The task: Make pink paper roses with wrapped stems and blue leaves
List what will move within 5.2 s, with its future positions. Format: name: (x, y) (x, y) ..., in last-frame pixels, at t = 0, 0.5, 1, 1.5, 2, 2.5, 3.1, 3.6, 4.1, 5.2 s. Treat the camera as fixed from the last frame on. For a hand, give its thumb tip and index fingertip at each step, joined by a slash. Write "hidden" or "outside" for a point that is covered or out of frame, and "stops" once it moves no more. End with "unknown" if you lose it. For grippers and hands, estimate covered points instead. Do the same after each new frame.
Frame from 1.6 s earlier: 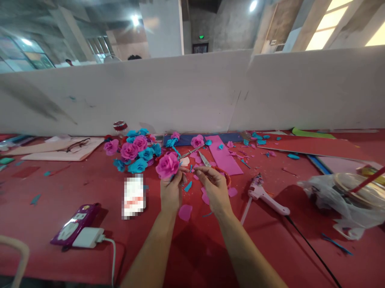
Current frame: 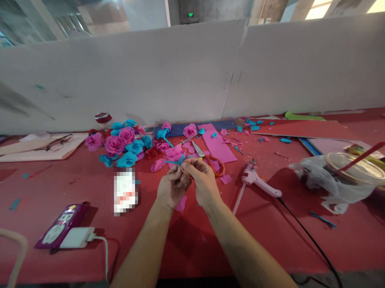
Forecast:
pink paper rose with blue leaves on a wire stem: (175, 154) (174, 154) (175, 155) (163, 151) (178, 171) (179, 167) (186, 161) (174, 165) (159, 145) (170, 149)
left hand: (183, 166)/(182, 172) (182, 167)/(181, 172) (183, 171)/(179, 176) (178, 161)/(179, 165) (182, 171)/(179, 168) (182, 171)/(182, 175) (185, 171)/(181, 157) (178, 167)/(174, 169) (170, 161)/(167, 159) (171, 161)/(171, 163)
right hand: (184, 163)/(186, 166) (184, 163)/(185, 165) (184, 165)/(187, 167) (189, 162)/(187, 158) (180, 174)/(178, 165) (184, 170)/(179, 169) (187, 169)/(183, 161) (179, 170)/(174, 173) (179, 162)/(182, 149) (180, 163)/(177, 162)

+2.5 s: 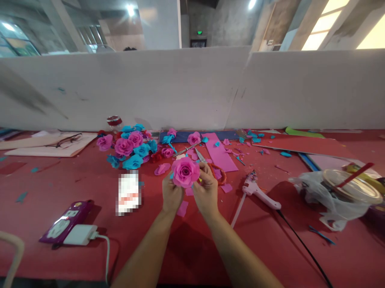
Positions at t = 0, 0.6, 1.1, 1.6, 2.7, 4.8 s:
pink paper rose with blue leaves on a wire stem: (185, 172) (192, 167) (181, 170) (169, 151) (178, 155) (166, 157)
left hand: (187, 177)/(187, 180) (190, 176)/(187, 164) (184, 173)/(180, 174) (177, 166)/(174, 164) (178, 166)/(178, 168) unknown
right hand: (190, 176)/(185, 174) (192, 175)/(189, 167) (186, 175)/(181, 178) (187, 168)/(190, 156) (186, 169)/(183, 167) (185, 176)/(178, 175)

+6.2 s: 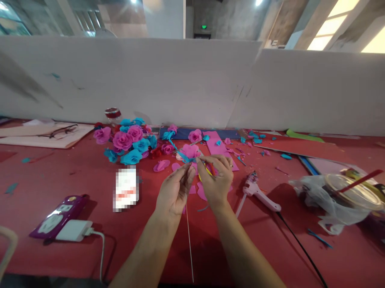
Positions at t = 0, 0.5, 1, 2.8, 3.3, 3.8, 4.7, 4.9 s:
pink paper rose with blue leaves on a wire stem: (190, 153) (183, 149) (175, 144) (192, 165) (186, 174) (172, 164) (170, 152) (170, 152)
left hand: (186, 169)/(186, 164) (182, 164)/(182, 163) (177, 159)/(178, 157) (192, 171)/(186, 168) (188, 177)/(183, 175) (187, 167)/(180, 164) (184, 166)/(181, 162) (180, 163)/(180, 160)
right hand: (200, 160)/(199, 159) (192, 166)/(189, 167) (199, 166)/(198, 167) (192, 169)/(191, 169) (194, 169)/(189, 175) (187, 169)/(185, 171) (187, 169)/(180, 167) (186, 169)/(180, 168)

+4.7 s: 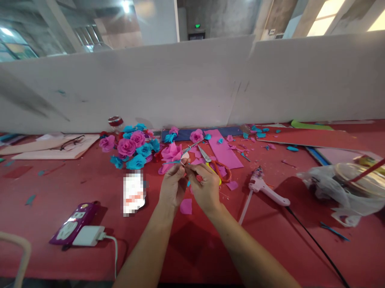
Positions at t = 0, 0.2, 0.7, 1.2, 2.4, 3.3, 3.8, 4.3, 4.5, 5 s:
left hand: (186, 167)/(183, 163) (182, 164)/(183, 161) (186, 167)/(183, 161) (181, 164)/(181, 163) (180, 166)/(178, 167) (180, 169)/(175, 174) (182, 164)/(181, 166) (182, 164)/(185, 161) (183, 165)/(184, 163) (181, 168)/(178, 169)
right hand: (189, 170)/(183, 168) (188, 170)/(183, 169) (189, 170)/(184, 167) (189, 172)/(184, 167) (184, 173)/(179, 174) (178, 175)/(176, 178) (179, 173)/(179, 175) (182, 173)/(180, 174) (181, 173)/(180, 176) (179, 175)/(178, 177)

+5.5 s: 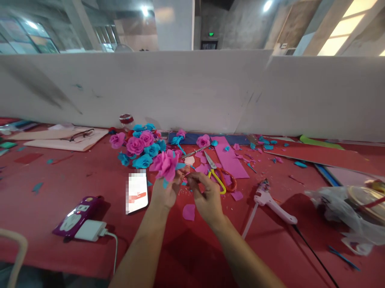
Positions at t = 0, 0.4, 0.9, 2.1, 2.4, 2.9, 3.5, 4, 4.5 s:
pink paper rose with blue leaves on a wire stem: (165, 165) (163, 156) (176, 157) (179, 152) (174, 155) (165, 172) (162, 174) stops
scissors with yellow and red handles: (215, 170) (215, 170) (215, 170) (215, 170) (215, 170) (216, 169) (237, 178) (276, 204) (305, 226)
pink hot glue gun: (270, 202) (270, 202) (270, 202) (280, 198) (290, 204) stops
left hand: (185, 171)/(180, 170) (183, 166)/(181, 164) (187, 172)/(185, 170) (183, 168)/(187, 167) (179, 172)/(181, 173) (169, 187)/(170, 183) (170, 187)/(169, 181) (191, 207)/(191, 201) (241, 184)/(242, 184)
right hand: (190, 180)/(185, 180) (192, 184)/(187, 185) (198, 205)/(193, 204) (297, 209)/(286, 201) (228, 183)/(227, 180) (221, 183)/(222, 173) (243, 188)/(234, 184) (274, 204)/(259, 195) (301, 219)/(282, 214)

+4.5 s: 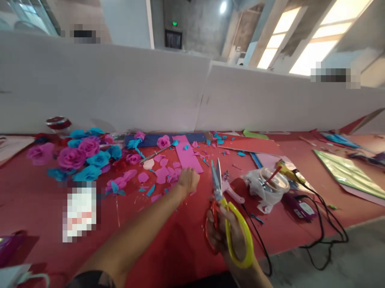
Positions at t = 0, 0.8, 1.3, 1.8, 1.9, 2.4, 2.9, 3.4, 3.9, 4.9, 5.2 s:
scissors with yellow and red handles: (221, 209) (221, 208) (212, 210) (209, 214) (211, 216) (212, 209) (217, 198) (198, 168) (208, 160) (212, 241) (191, 248)
pink crepe paper strip: (187, 154) (179, 148) (177, 169) (184, 157) (186, 153) (190, 164) (194, 158) (190, 157) (177, 151) (181, 173) (178, 173)
left hand: (194, 179)/(196, 179) (179, 162)/(176, 162) (176, 196)/(172, 192) unknown
right hand: (219, 204)/(213, 202) (217, 206)/(211, 208) (207, 211)/(205, 217) (202, 215)/(198, 209) (204, 216)/(201, 209) (205, 214)/(205, 203) (204, 200)/(207, 193) (186, 171)/(198, 162) (191, 163)/(206, 154) (213, 231)/(199, 230) (193, 233)/(177, 244)

